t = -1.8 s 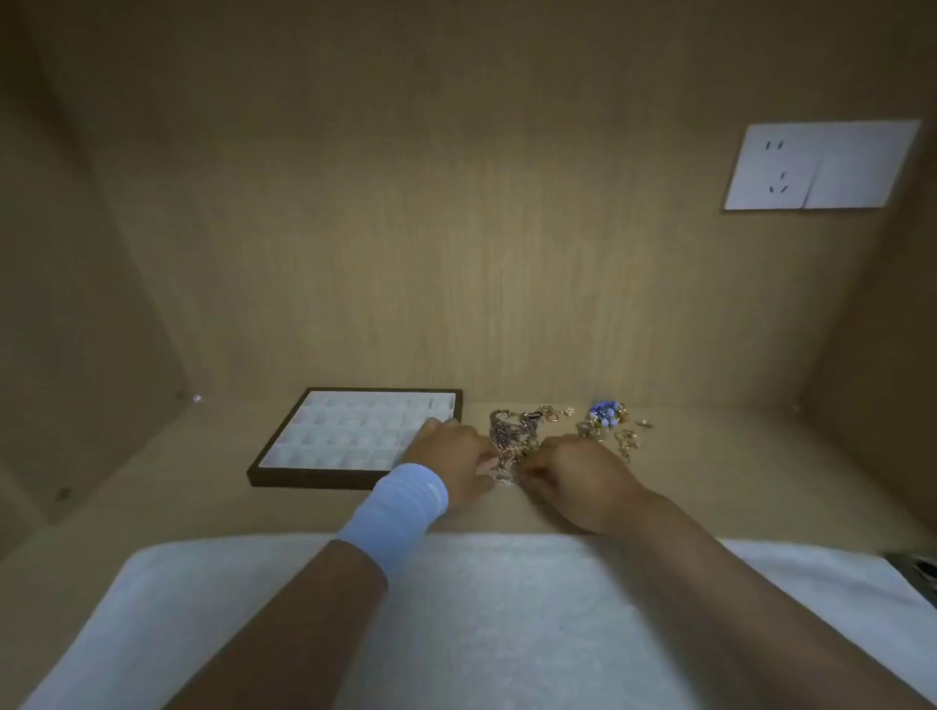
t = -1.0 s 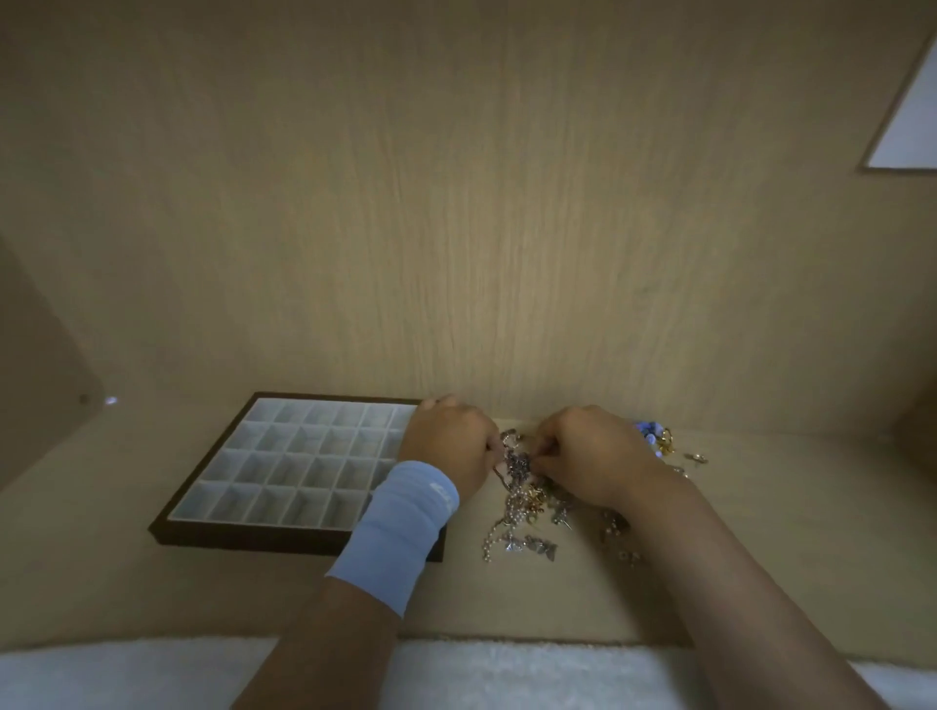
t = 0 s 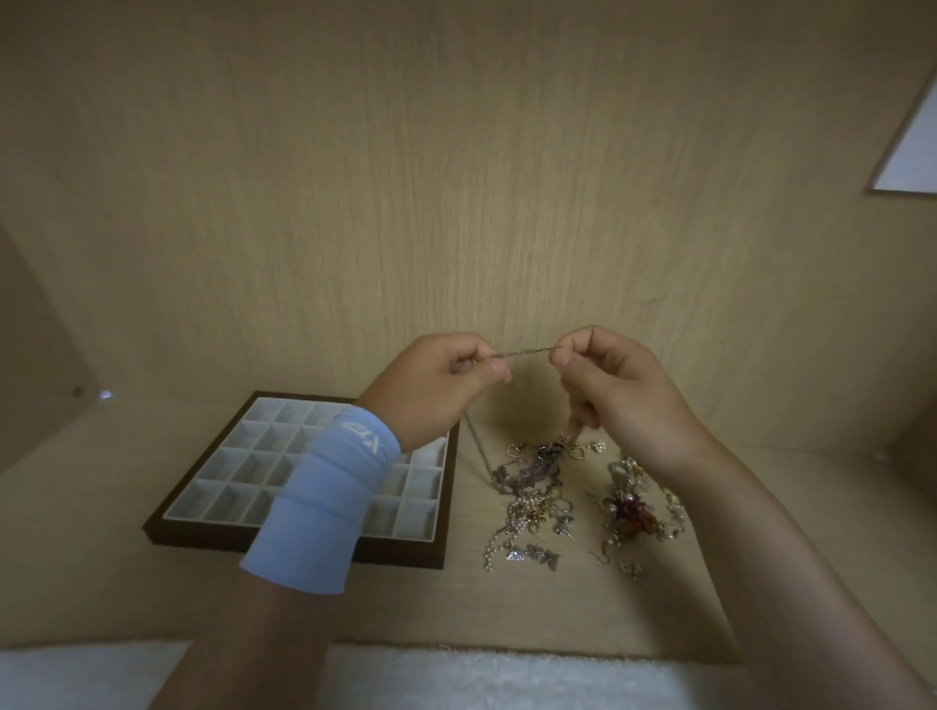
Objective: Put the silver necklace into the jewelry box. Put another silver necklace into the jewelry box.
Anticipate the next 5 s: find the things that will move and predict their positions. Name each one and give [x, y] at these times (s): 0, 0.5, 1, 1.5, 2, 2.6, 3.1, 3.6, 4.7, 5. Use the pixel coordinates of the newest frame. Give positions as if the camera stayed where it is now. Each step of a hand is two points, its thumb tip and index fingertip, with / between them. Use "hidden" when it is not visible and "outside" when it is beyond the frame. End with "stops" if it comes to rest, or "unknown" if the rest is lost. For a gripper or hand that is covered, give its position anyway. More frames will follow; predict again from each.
silver chain necklace: [520, 354] [509, 346] [449, 420] [373, 405] [172, 401] [148, 502] [186, 524] hidden [208, 521] [208, 521]
silver chain necklace: [545, 458] [545, 458] [545, 458] [545, 458] [545, 458] [545, 458] [545, 458] hidden [522, 468] [525, 448]
left hand: [506, 358]/[511, 376] [452, 291]/[473, 309] [344, 413]/[359, 433] [410, 430]/[424, 381] [203, 474]/[210, 458] [159, 493]/[189, 466] [177, 492]/[209, 466] [282, 485]/[306, 469] [511, 440]/[512, 458] [509, 411]/[516, 421]
right hand: [554, 356]/[552, 371] [520, 404]/[508, 441] [522, 356]/[546, 407] [384, 328]/[379, 357] [190, 319]/[196, 336] [175, 440]/[164, 453] [215, 504]/[191, 501] [364, 448]/[351, 445] [527, 463]/[514, 456] [527, 447]/[526, 460]

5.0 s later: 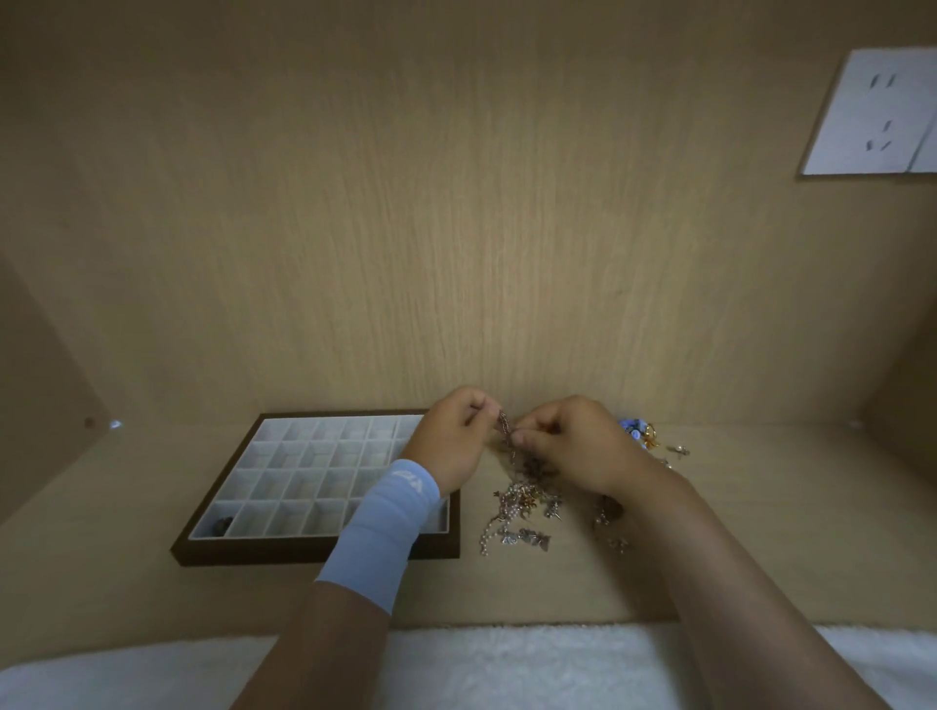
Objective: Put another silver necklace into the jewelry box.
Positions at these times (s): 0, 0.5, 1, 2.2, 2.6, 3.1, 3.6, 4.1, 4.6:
silver chain necklace: [511, 439] [509, 439] [532, 390] [486, 361] [440, 402] [448, 380] [306, 424] [169, 479] [149, 487]
left hand: [494, 405]/[500, 415] [477, 391]/[489, 396] [522, 426]/[522, 389] [414, 318]/[423, 336] [412, 280]/[422, 288] [373, 259]/[385, 261] [261, 283]/[261, 248] [131, 406]/[131, 401] [90, 402]/[87, 395]
right hand: [514, 438]/[513, 450] [548, 375]/[536, 397] [543, 325]/[523, 342] [553, 321]/[532, 381] [460, 422]/[425, 439] [462, 443]/[459, 467] [345, 422]/[332, 445] [219, 452]/[191, 471] [217, 460]/[183, 476]

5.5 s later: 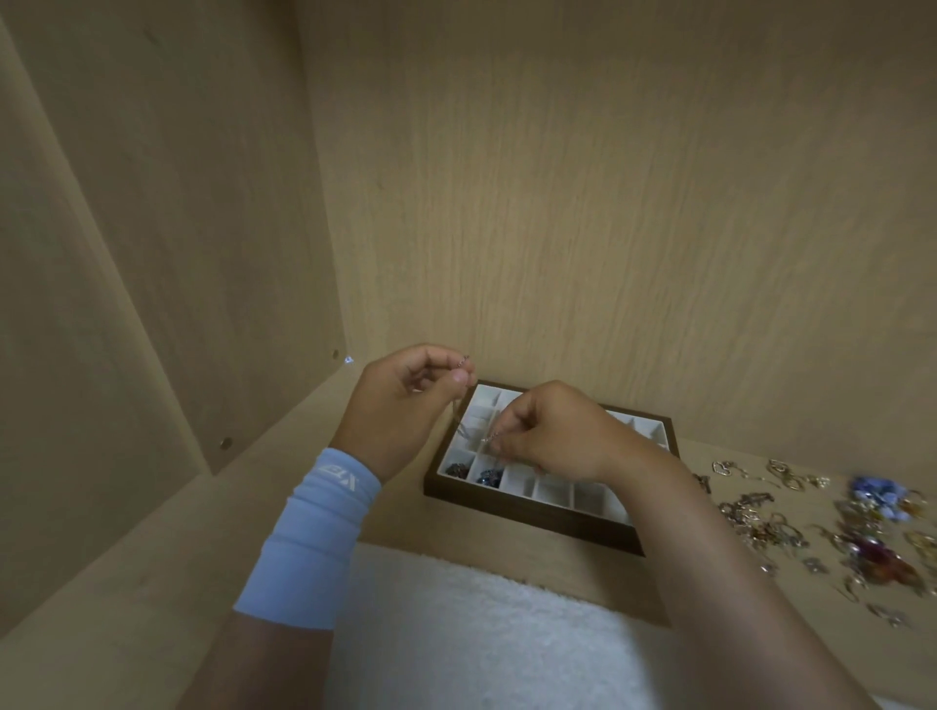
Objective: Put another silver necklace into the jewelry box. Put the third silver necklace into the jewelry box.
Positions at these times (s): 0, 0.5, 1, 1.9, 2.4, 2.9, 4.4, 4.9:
silver chain necklace: [480, 457] [490, 466] [490, 476] stops
silver chain necklace: [736, 502] [736, 502] [736, 502] [697, 494] [715, 503] [736, 476] [671, 399] [539, 396]
left hand: [458, 375]/[470, 368] [493, 403]/[504, 397] [488, 461]/[495, 458] [703, 466]/[712, 473] [717, 484]/[710, 499] [736, 435]/[745, 446] [682, 296]/[719, 300] [567, 302]/[587, 288]
right hand: [489, 442]/[487, 449] [478, 431]/[478, 438] [506, 457]/[496, 465] [710, 500]/[705, 497] [723, 501]/[740, 509] [744, 458]/[741, 471] [663, 454]/[661, 484] [541, 426]/[538, 446]

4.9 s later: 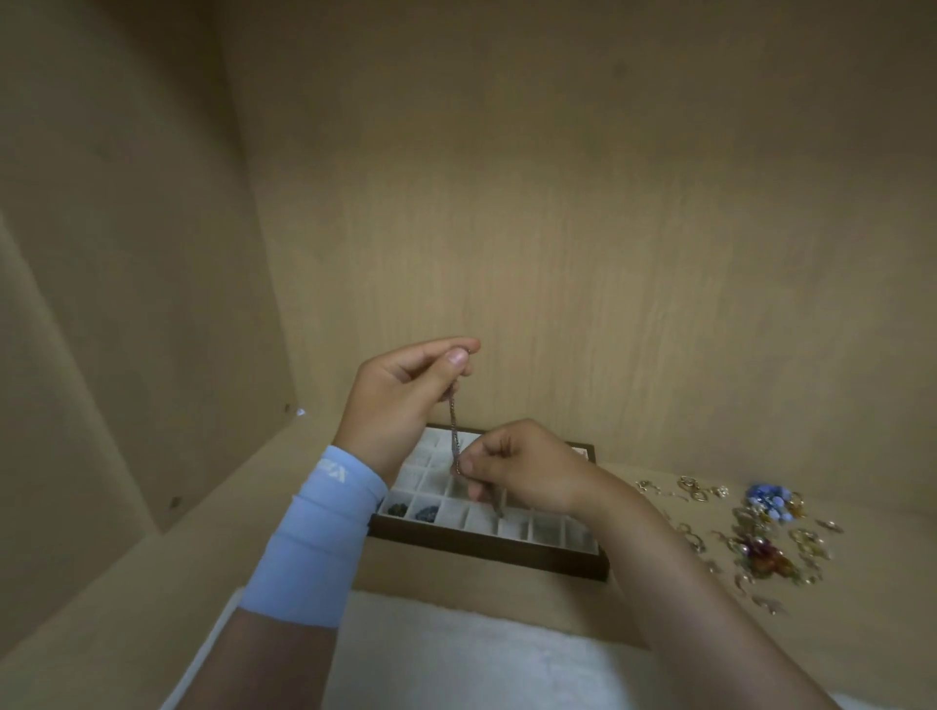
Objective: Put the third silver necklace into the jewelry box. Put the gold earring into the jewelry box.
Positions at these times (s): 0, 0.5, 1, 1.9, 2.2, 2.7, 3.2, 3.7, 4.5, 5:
silver chain necklace: [455, 435] [436, 466] [451, 504] [465, 520] stops
gold earring: [651, 487] [651, 487] [651, 487] [651, 487] [651, 487] [649, 479] [647, 471] [660, 437] [589, 496] [595, 541]
left hand: [461, 355]/[477, 343] [420, 395]/[435, 387] [440, 445]/[450, 441] [477, 541]/[471, 477] [513, 531]/[497, 469] [639, 476]/[640, 459] [657, 476]/[652, 461] [655, 422]/[656, 418] [585, 486]/[596, 481] [606, 530]/[605, 529]
right hand: [459, 461]/[454, 480] [445, 490]/[434, 500] [443, 478]/[444, 484] [473, 550]/[465, 495] [540, 525]/[526, 476] [657, 478]/[640, 463] [654, 465]/[651, 472] [673, 431]/[653, 420] [601, 525]/[596, 519] [605, 532]/[597, 531]

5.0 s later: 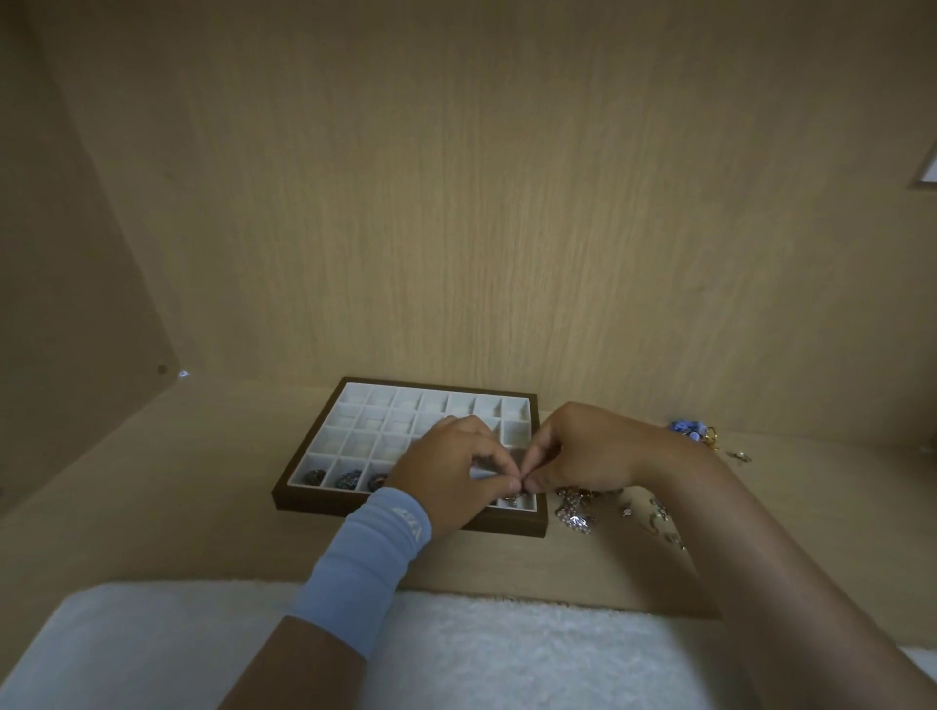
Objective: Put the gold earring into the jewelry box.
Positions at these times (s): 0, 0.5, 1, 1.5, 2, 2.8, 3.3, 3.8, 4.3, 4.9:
gold earring: hidden hidden [613, 429] [599, 442] [596, 419] [563, 394] [521, 477] [517, 496] [526, 496] [533, 502]
left hand: [523, 482]/[522, 481] [529, 442]/[535, 449] [604, 429]/[613, 413] [601, 441]/[603, 428] [606, 413]/[601, 417] [572, 388]/[568, 385] [521, 482]/[519, 478] [502, 484]/[508, 478] [513, 494]/[516, 499] [514, 504]/[499, 430]
right hand: [522, 484]/[515, 483] [600, 416]/[588, 416] [626, 434]/[609, 428] [624, 440]/[611, 436] [608, 418]/[595, 420] [578, 385]/[572, 387] [525, 470]/[525, 472] [505, 489]/[507, 479] [522, 479]/[517, 487] [525, 484]/[508, 472]

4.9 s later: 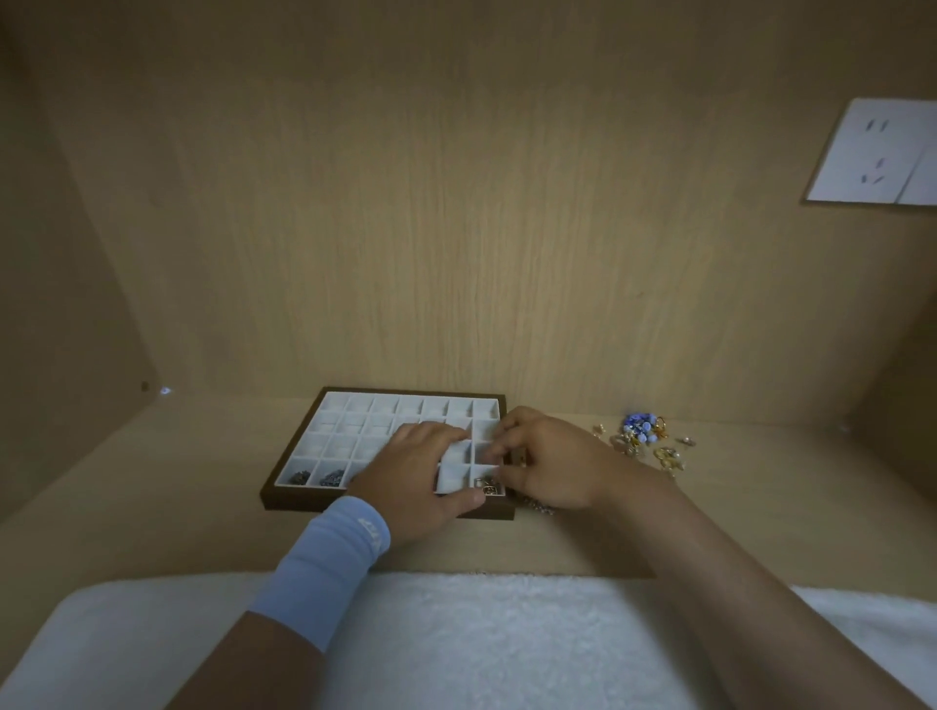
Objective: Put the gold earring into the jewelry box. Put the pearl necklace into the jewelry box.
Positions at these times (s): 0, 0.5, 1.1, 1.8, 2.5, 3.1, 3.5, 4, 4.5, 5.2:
pearl necklace: [536, 508] [536, 508] [550, 499] [568, 468] [557, 440] [545, 435] [531, 431] [496, 389] [459, 351] [411, 407]
left hand: [484, 489]/[470, 425] [513, 427]/[510, 406] [539, 443]/[542, 433] [580, 469]/[564, 459] [543, 391]/[551, 399] [520, 360]/[528, 369] [486, 389]/[491, 373] [479, 331]/[489, 332] [428, 280]/[449, 286] [399, 319]/[413, 328]
right hand: [495, 471]/[480, 463] [566, 440]/[550, 440] [550, 491]/[546, 477] [597, 467]/[585, 455] [570, 419]/[564, 424] [564, 372]/[555, 379] [551, 396]/[545, 397] [514, 404]/[501, 415] [459, 366]/[446, 387] [401, 427]/[407, 449]

